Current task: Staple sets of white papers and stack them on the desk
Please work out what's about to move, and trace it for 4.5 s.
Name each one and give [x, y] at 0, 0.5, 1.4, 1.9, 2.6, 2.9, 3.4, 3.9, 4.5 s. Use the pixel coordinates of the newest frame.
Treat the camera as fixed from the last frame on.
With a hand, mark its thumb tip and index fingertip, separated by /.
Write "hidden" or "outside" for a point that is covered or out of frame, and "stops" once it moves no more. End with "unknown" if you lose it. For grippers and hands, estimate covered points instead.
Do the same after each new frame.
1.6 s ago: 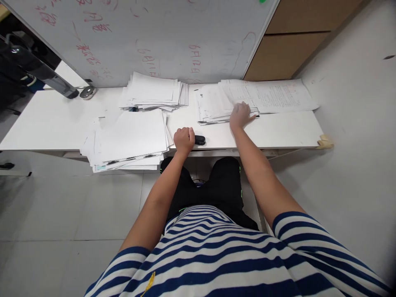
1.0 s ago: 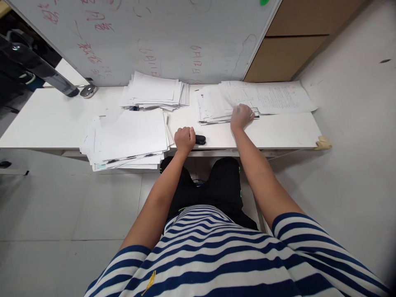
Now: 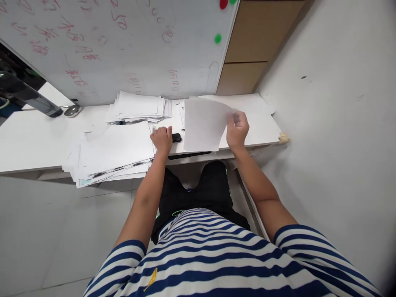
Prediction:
black stapler: [174, 138] [174, 138] [174, 138] [174, 138] [174, 138] [174, 138] [177, 140] [179, 144] [184, 144]
set of white papers: [206, 124] [203, 125] [196, 129] [197, 133] [198, 137] [210, 150] [213, 152] [202, 156] [202, 154]
left hand: [170, 126]/[170, 133] [186, 125]/[183, 128] [190, 133]/[185, 131] [192, 134]/[190, 133] [193, 141]/[190, 139] [182, 139]/[176, 131] [176, 143]/[175, 138] [180, 147]/[180, 142] [181, 129]/[181, 136]
right hand: [230, 113]/[228, 110] [220, 124]/[218, 119] [207, 135]/[205, 133] [202, 138]/[202, 136] [209, 156]/[208, 154] [221, 163]/[221, 162] [224, 163]/[223, 162] [215, 163]/[213, 160] [217, 159]/[215, 159]

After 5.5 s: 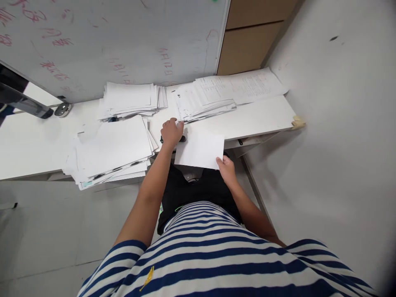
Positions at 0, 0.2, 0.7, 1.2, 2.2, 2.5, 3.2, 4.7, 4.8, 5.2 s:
set of white papers: [200, 150] [201, 150] [226, 140] [217, 141] [142, 99] [132, 97] stops
left hand: [183, 122]/[179, 120] [172, 119]/[174, 118] [167, 129]/[172, 135] stops
right hand: [216, 157]/[215, 158] [220, 154]/[219, 155] [250, 147]/[248, 147] [241, 147]/[240, 149] [159, 93]/[163, 99] unknown

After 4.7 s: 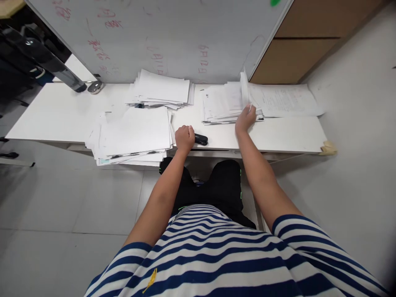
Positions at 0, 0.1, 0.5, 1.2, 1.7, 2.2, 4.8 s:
set of white papers: hidden [241, 94] [233, 93] [234, 90] [295, 107] [294, 177] [232, 129]
left hand: [190, 127]/[191, 135] [190, 127]/[191, 134] [189, 127]/[191, 134] [189, 127]/[191, 134] [204, 122]/[204, 118] [228, 111]/[227, 105] [217, 135]/[210, 108]

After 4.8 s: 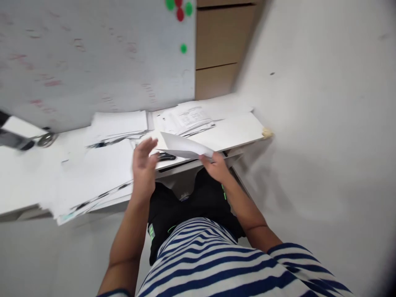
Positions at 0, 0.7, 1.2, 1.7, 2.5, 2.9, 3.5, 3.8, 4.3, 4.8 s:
set of white papers: [183, 145] [182, 129] [193, 137] [187, 136] [207, 167] [194, 169] [188, 168] [187, 166] [186, 167] [190, 166]
left hand: [167, 156]/[155, 136] [177, 134]/[176, 133] [188, 141]/[188, 141] [188, 145]/[187, 144] [167, 159]/[164, 153] [167, 161]/[165, 153] [168, 159]/[166, 152] [166, 137]/[165, 138] [175, 144]/[169, 138] [155, 141]/[158, 138]
right hand: [200, 157]/[197, 155] [194, 137]/[195, 133] [194, 144]/[197, 141] [201, 149]/[207, 143] [223, 175]/[223, 172] [212, 174]/[211, 172] [207, 164]/[205, 163] [207, 165]/[205, 162] [205, 166]/[203, 164] [208, 169]/[206, 171]

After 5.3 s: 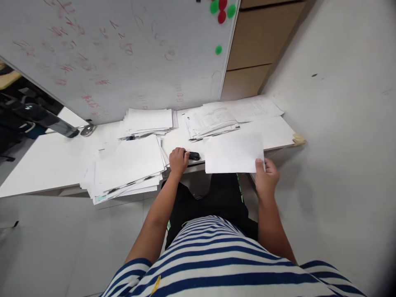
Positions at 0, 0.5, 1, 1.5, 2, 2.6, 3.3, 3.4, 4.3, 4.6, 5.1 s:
black stapler: [191, 155] [191, 155] [190, 154] [191, 156] [192, 154] [191, 155] [192, 154] [192, 154] [182, 150] stops
set of white papers: [234, 153] [225, 153] [208, 127] [147, 119] stops
set of papers with printed tables: [213, 120] [213, 120] [213, 120] [213, 120] [213, 120] [211, 112] [213, 111] [213, 110] [215, 160] stops
left hand: [188, 151]/[185, 150] [196, 158]/[190, 150] [196, 157]/[189, 151] [196, 158]/[189, 152] [195, 158]/[189, 151] [194, 157]/[188, 150] [194, 157]/[189, 150] [194, 157]/[188, 150] [204, 154]/[199, 150] [200, 154]/[197, 158] [199, 158]/[198, 165]
right hand: [257, 159]/[255, 158] [248, 160]/[247, 161] [229, 117]/[225, 119] [165, 112]/[166, 116] [192, 122]/[193, 118] [216, 119]/[218, 118] [219, 118]/[219, 119] [220, 118]/[219, 118] [245, 146]/[236, 152] [251, 156]/[228, 150] [235, 160]/[234, 152]

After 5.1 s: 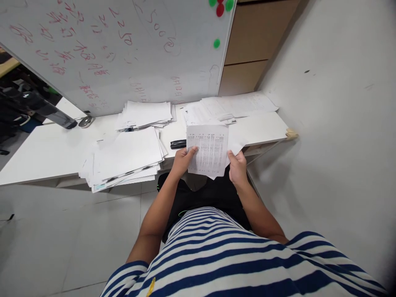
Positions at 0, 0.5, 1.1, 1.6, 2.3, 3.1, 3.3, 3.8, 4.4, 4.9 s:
set of papers with printed tables: [210, 150] [212, 156] [211, 128] [211, 124] [209, 130] [206, 128] [213, 139] [226, 155] [213, 157] [215, 156]
left hand: [196, 147]/[195, 155] [196, 148]/[189, 155] [193, 130]/[185, 134] [206, 131]/[205, 133] [203, 136]/[203, 137] [208, 142]/[208, 141] [209, 146]/[206, 142] [186, 145]/[184, 139] stops
right hand: [230, 150]/[229, 143] [233, 148]/[233, 143] [239, 130]/[228, 118] [215, 131]/[214, 132] [216, 138]/[218, 134] [221, 147]/[221, 146] [227, 153]/[226, 152] [241, 164]/[240, 161] [230, 162]/[228, 159] [232, 158]/[230, 154]

